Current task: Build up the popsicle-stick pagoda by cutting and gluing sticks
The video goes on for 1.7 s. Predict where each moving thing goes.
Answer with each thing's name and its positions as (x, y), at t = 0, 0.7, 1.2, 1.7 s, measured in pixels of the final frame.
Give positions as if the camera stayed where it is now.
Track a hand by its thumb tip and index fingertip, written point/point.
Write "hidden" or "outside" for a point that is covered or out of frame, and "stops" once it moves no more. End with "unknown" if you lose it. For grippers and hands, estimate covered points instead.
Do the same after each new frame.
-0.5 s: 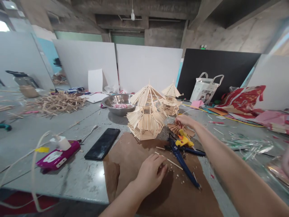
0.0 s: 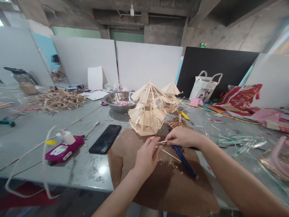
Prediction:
short wooden stick piece: (163, 142) (171, 121) hidden hidden
left hand: (159, 148)/(160, 140) (153, 153)/(153, 153) (154, 157)/(153, 159) (155, 160)/(156, 159)
right hand: (167, 144)/(166, 147) (176, 123)/(175, 123) (169, 116)/(169, 114) unknown

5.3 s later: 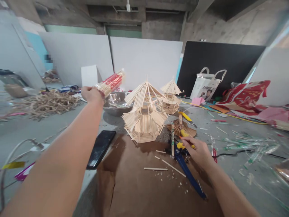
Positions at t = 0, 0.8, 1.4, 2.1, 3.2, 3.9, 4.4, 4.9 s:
clear and red plastic pack of chopsticks: (110, 84) (172, 146) (174, 176) (159, 173) (152, 192) (154, 194) (154, 192) (151, 194)
left hand: (96, 85)/(96, 84) (126, 143)/(126, 147) (182, 165)/(175, 150) (168, 156)/(160, 151) (174, 145)/(175, 146) (179, 150)/(176, 151) (177, 147)/(177, 140) (171, 150)/(177, 138)
right hand: (184, 142)/(181, 141) (214, 134)/(183, 133) (191, 146)/(180, 144) (183, 142)/(181, 143) (179, 148)/(177, 151) (181, 147)/(183, 154) (184, 147)/(186, 152) (181, 146)/(179, 149)

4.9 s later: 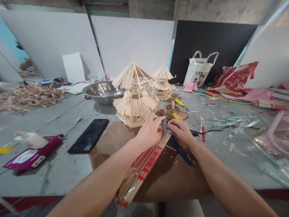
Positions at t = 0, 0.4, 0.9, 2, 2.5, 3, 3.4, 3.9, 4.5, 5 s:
left hand: (160, 130)/(165, 118) (161, 127)/(162, 114) (162, 125)/(162, 126) (161, 123)/(162, 124) (166, 125)/(165, 127) (167, 126)/(165, 129) (161, 119)/(159, 122) (162, 122)/(161, 124) (161, 124)/(161, 125) (158, 121)/(157, 123)
right hand: (169, 125)/(168, 129) (170, 123)/(168, 125) (168, 125)/(167, 126) (170, 123)/(168, 124) (170, 125)/(168, 128) (170, 125)/(172, 130) (172, 124)/(176, 130) (172, 124)/(174, 129) (166, 135)/(167, 137) (176, 126)/(176, 133)

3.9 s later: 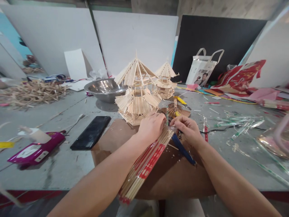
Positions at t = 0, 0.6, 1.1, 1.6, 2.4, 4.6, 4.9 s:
clear and red plastic pack of chopsticks: (146, 164) (145, 165) (144, 161) (143, 160) (146, 158) (110, 85) (112, 87)
bunch of red-wrapped chopsticks: hidden hidden hidden hidden hidden (188, 127) (181, 129)
left hand: (164, 120)/(164, 122) (164, 122)/(164, 123) (160, 119)/(159, 121) (158, 117)/(158, 118) (172, 129)/(165, 118) (107, 72)/(104, 72) (116, 92)/(116, 89)
right hand: (175, 122)/(177, 127) (169, 133)/(170, 135) (179, 125)/(179, 131) (165, 132)/(167, 135) (172, 123)/(171, 120) (207, 109)/(203, 114) (201, 107)/(196, 114)

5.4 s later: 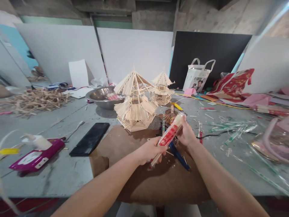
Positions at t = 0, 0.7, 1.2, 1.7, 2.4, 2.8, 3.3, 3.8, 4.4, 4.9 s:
bunch of red-wrapped chopsticks: (168, 137) (163, 119) (111, 118) (110, 119) (113, 122) stops
single red-printed chopstick sleeve: hidden (180, 129) (179, 131) (171, 129) (168, 129) (166, 130) (164, 131) (164, 130) (166, 130) (162, 130)
bare wooden chopstick: hidden hidden hidden hidden hidden hidden hidden (177, 119) (182, 120) (193, 122)
left hand: (169, 147)/(166, 146) (157, 135)/(155, 131) (120, 123)/(116, 120) (116, 117)/(112, 112) (160, 136)/(158, 143) (159, 136)/(157, 143) (159, 136)/(155, 143) (159, 135)/(158, 141) (157, 135)/(158, 141) (154, 133)/(153, 139)
right hand: (182, 116)/(176, 120) (191, 116)/(188, 119) (189, 118)/(186, 120) (182, 117)/(179, 120) (180, 118)/(177, 119) (177, 121)/(175, 122) (168, 126)/(167, 128) (171, 124)/(168, 126) (189, 116)/(190, 118) (210, 119)/(211, 121)

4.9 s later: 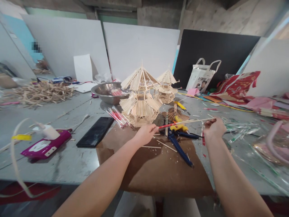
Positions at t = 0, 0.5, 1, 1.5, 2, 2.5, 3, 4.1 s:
single red-printed chopstick sleeve: (166, 126) (155, 122) (155, 126) (154, 126) (151, 130) (148, 134) stops
bare wooden chopstick: (196, 121) (194, 117) (183, 117) (179, 117) (170, 126) (128, 98) (124, 108) (123, 108)
green-printed wrapped chopstick: (167, 125) (167, 125) (167, 125) (156, 123) (153, 132) stops
left hand: (158, 128)/(157, 134) (152, 126)/(153, 125) (154, 132)/(153, 131) (154, 127)/(155, 125) (162, 133)/(164, 134) (130, 108)/(130, 101) (127, 104)/(129, 99) (129, 92)/(133, 97)
right hand: (214, 117)/(215, 120) (215, 116)/(213, 118) (199, 113)/(197, 115) (199, 113)/(198, 115) (177, 119)/(176, 121) (175, 122)/(174, 122) (174, 123)/(173, 123) (174, 123)/(173, 124)

